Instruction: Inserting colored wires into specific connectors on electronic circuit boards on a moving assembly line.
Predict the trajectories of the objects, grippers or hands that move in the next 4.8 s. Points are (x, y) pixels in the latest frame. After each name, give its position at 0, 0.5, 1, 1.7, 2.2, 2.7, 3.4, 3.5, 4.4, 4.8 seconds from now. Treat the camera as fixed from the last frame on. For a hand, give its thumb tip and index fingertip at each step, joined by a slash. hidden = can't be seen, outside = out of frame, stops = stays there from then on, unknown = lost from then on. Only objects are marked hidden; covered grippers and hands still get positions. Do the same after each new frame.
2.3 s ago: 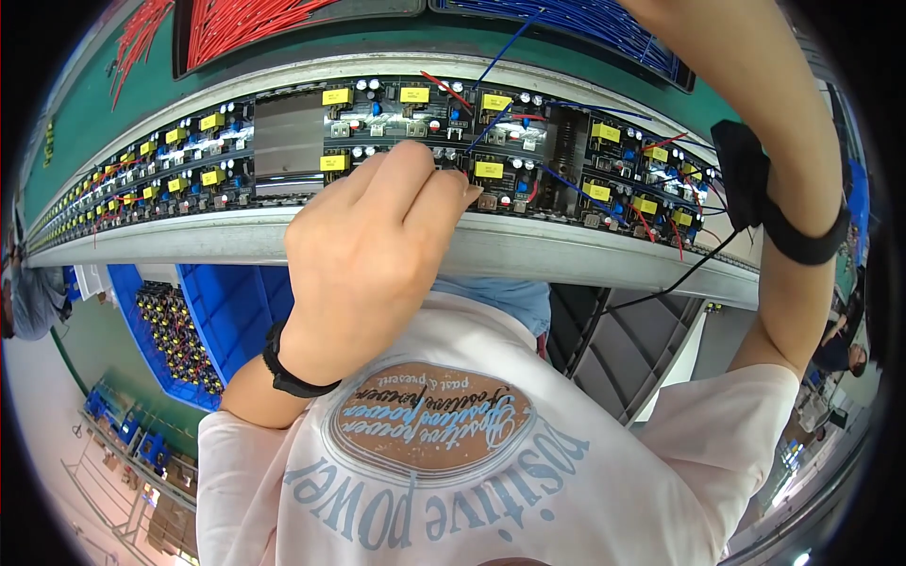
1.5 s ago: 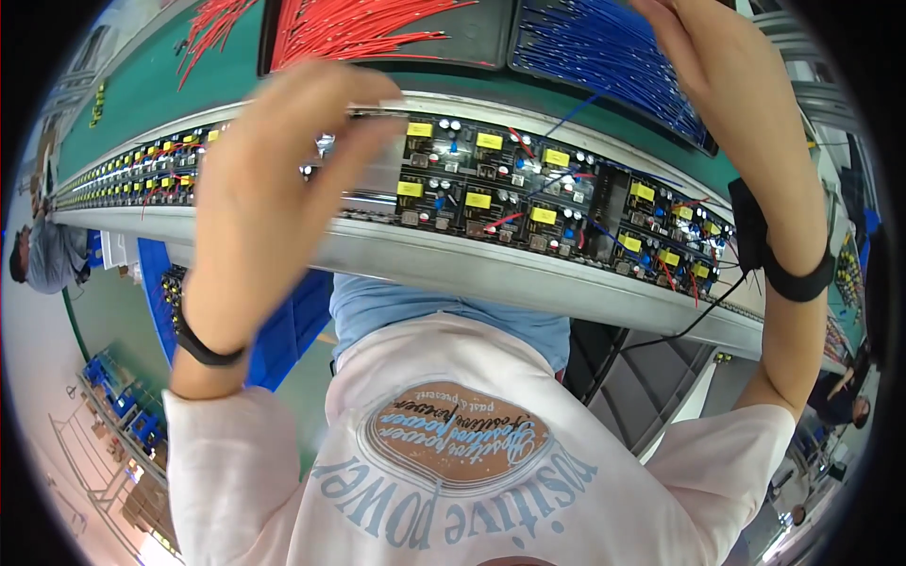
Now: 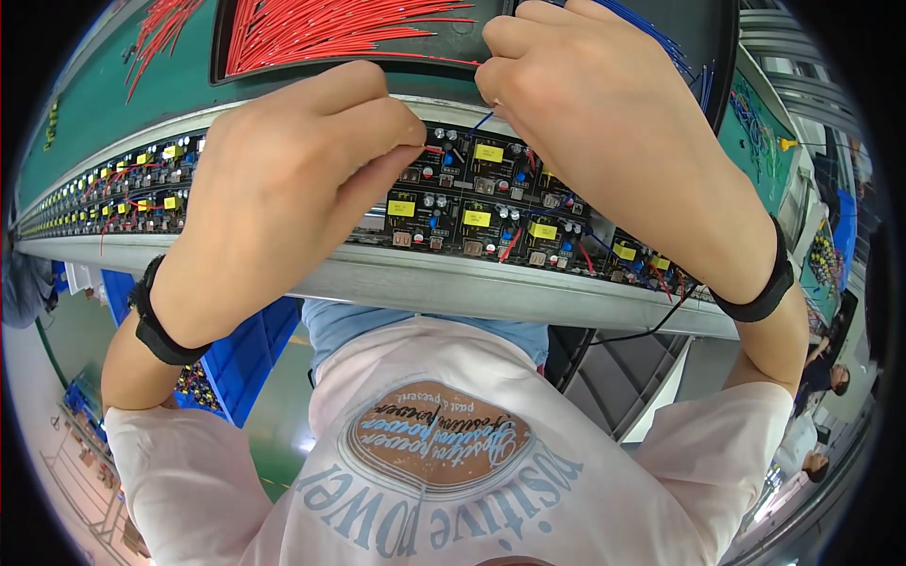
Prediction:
red wire: (432, 149) (458, 154) hidden hidden (476, 148) stops
blue wire: (483, 120) (509, 122) (534, 125) stops
red wire: hidden hidden hidden hidden hidden hidden hidden hidden (468, 250) (471, 232)
left hand: (383, 147)/(400, 132) (421, 165)/(431, 142) (440, 161)/(447, 146) (452, 179)/(471, 159) (407, 66)/(428, 33) (367, 12)/outside (427, 12)/outside (428, 17)/(431, 0) (429, 270)/(437, 260) (447, 250)/(444, 249)
right hand: (533, 129)/(534, 116) (547, 148)/(545, 134) (564, 109)/(569, 95) (632, 61)/(644, 56) (655, 43)/(674, 61) (566, 257)/(557, 221) (549, 237)/(543, 210) (551, 239)/(547, 212) (542, 216)/(534, 188) (553, 185)/(538, 151)

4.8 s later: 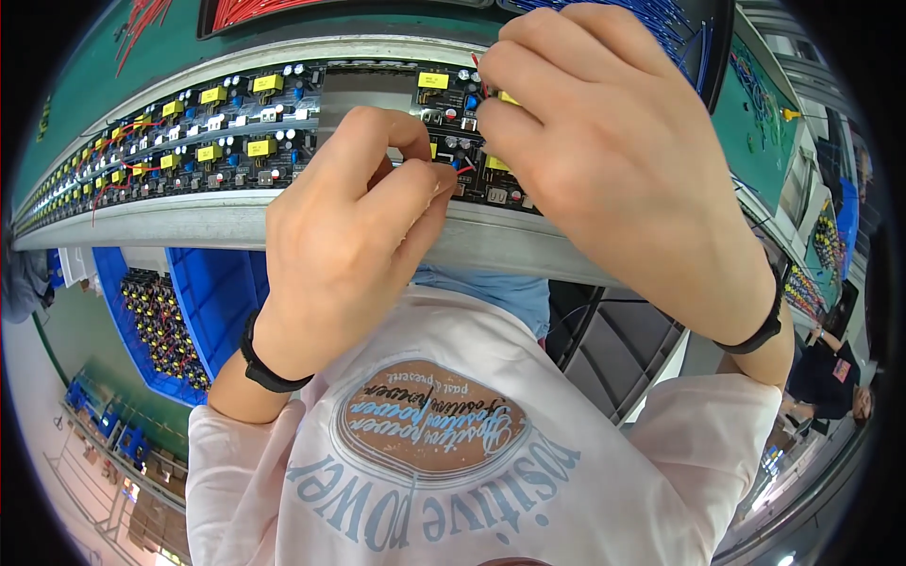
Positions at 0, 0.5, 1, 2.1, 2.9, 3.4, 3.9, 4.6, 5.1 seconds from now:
black circuit board panel: (484, 141) (484, 141) (484, 141) (626, 186) (737, 241) (762, 262) (768, 258) stops
black circuit board panel: (226, 127) (226, 127) (226, 127) (226, 127) (203, 138) (242, 131) (322, 134) (345, 127) (345, 127)
left hand: (438, 192)/(434, 187) (439, 183)/(425, 185) (437, 188)/(433, 186) (253, 203)/(203, 157) (211, 186)/(188, 144) (238, 194)/(204, 144) (318, 219)/(279, 151) outside outside
right hand: (547, 116)/(528, 76) (649, 246)/(663, 223) (592, 297)/(599, 275) (491, 233)/(462, 190) (643, 249)/(649, 230) (722, 258)/(726, 250) (652, 60)/(643, 36) outside (524, 52)/(509, 39)

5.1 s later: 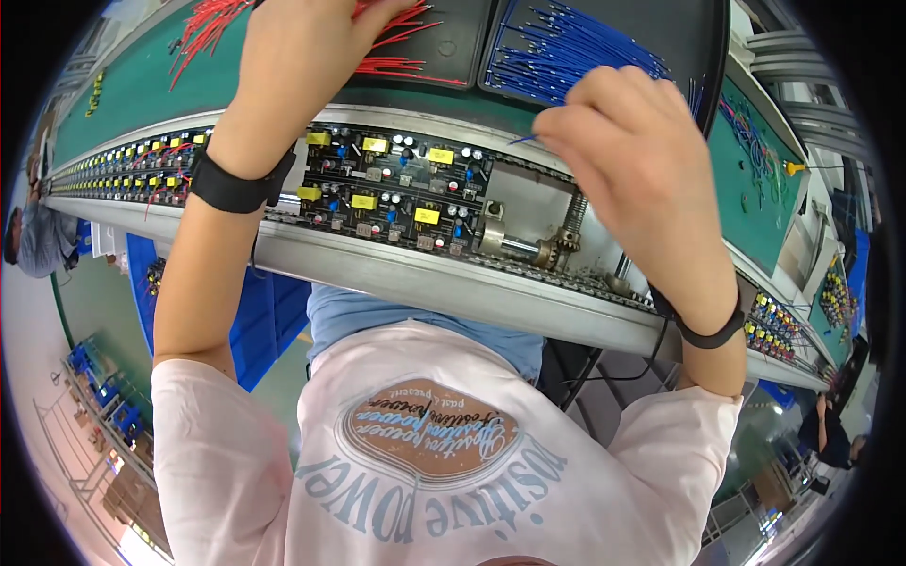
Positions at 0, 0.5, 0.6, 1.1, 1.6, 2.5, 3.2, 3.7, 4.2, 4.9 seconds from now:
blue wire: (525, 139) (509, 149) (510, 151) (512, 156) (524, 156) (547, 158) stops
red wire: hidden (454, 112) (451, 140) (472, 165) (491, 175) hidden hidden hidden hidden (485, 162)
left hand: (390, 3)/outside (397, 123)/(422, 101) (394, 137)/(422, 116) (433, 171)/(456, 155) (455, 185)/(468, 170) (469, 174)/(476, 166) (470, 181)/(492, 170) (475, 171)/(476, 162) (468, 177)/(463, 169) (368, 45)/(362, 33)
right hand: (572, 134)/(560, 120) (549, 160)/(538, 144) (550, 158)/(539, 144) (551, 166)/(544, 150) (530, 175)/(527, 161) (631, 94)/(646, 92) (649, 85)/(652, 79) (704, 126)/(704, 119) (668, 163)/(665, 137) (560, 253)/(536, 229)

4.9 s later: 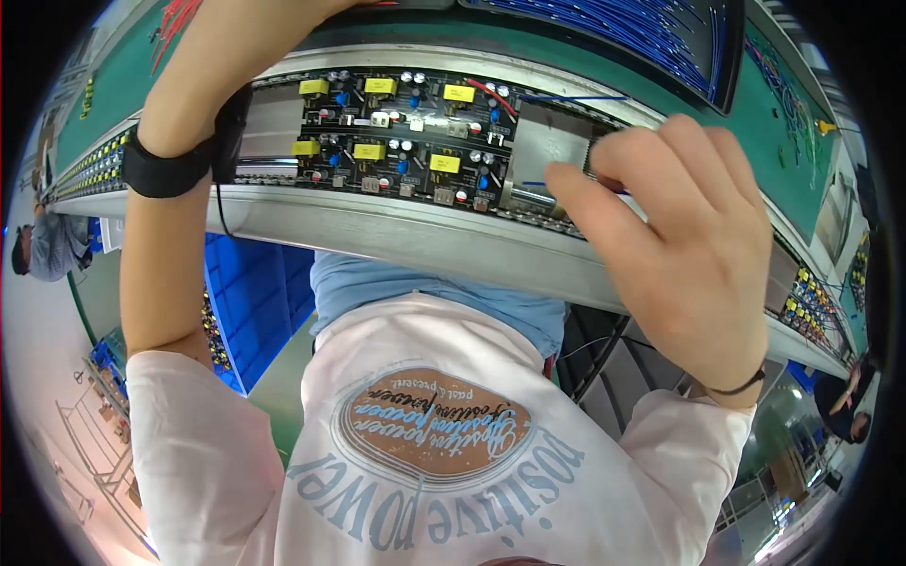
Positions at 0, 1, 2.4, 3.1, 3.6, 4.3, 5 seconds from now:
blue wire: (534, 184) (530, 160) (528, 165) (515, 203) (595, 164) (564, 149) (518, 156)
red wire: hidden (438, 20) (506, 189) (489, 190) (502, 177) hidden hidden
left hand: outside (360, 44)/(387, 10) (479, 206)/(488, 194) (461, 203)/(469, 194) (479, 194)/(487, 184) (487, 194)/(502, 183) (479, 181)/(489, 165)
right hand: (604, 201)/(576, 169) (580, 182)/(567, 164) (584, 200)/(580, 189) (615, 199)/(600, 174) (594, 173)/(580, 154) (561, 162)/(543, 139) (542, 168)/(526, 146)

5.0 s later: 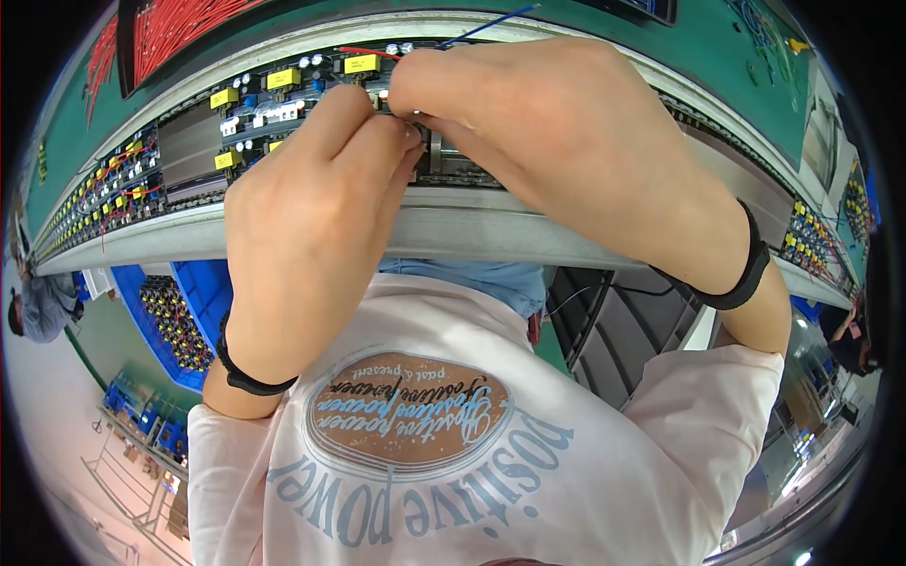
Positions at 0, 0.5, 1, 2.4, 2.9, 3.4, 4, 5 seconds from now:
blue wire: (420, 119) (429, 95) stops
left hand: (383, 158)/(386, 137) (378, 159)/(387, 142) (387, 163)/(386, 152) (409, 181)/(412, 170) (413, 176)/(417, 161) (420, 192)/(431, 161) (195, 53)/(190, 12) unknown
right hand: (439, 125)/(409, 107) (700, 70)/(696, 51) outside unknown

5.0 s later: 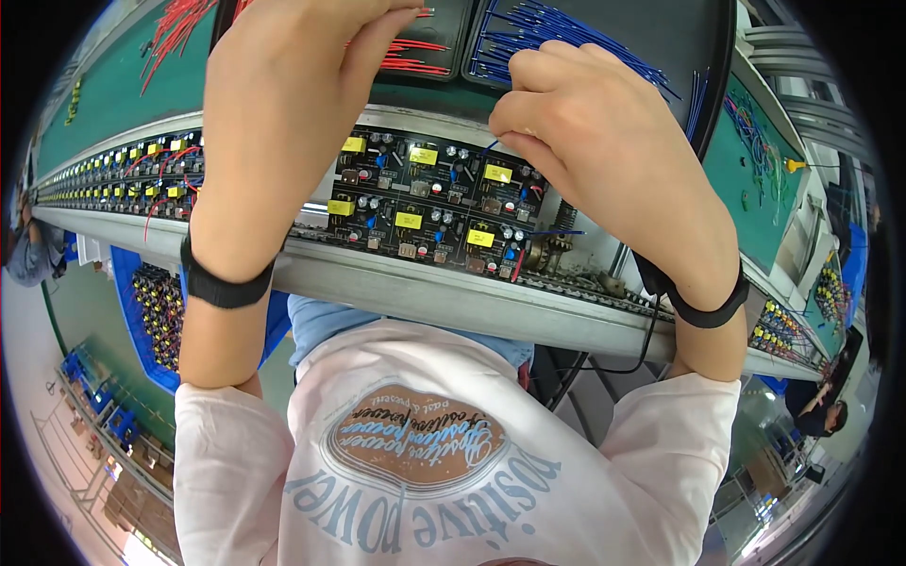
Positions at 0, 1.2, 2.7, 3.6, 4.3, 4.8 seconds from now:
blue wire: (491, 144) (508, 122) hidden hidden hidden hidden
red wire: (423, 11) hidden (496, 168) stops
red wire: hidden hidden hidden (457, 244) (479, 253) (481, 249)
left hand: (405, 22)/(410, 1) (447, 185)/(444, 183) (392, 10)/outside (433, 256)/(443, 243) (455, 265)/(462, 257) (458, 262)/(462, 256)
right hand: (517, 142)/(523, 132) (615, 60)/(635, 59) (530, 240)/(528, 221) (538, 234)/(535, 227) stops

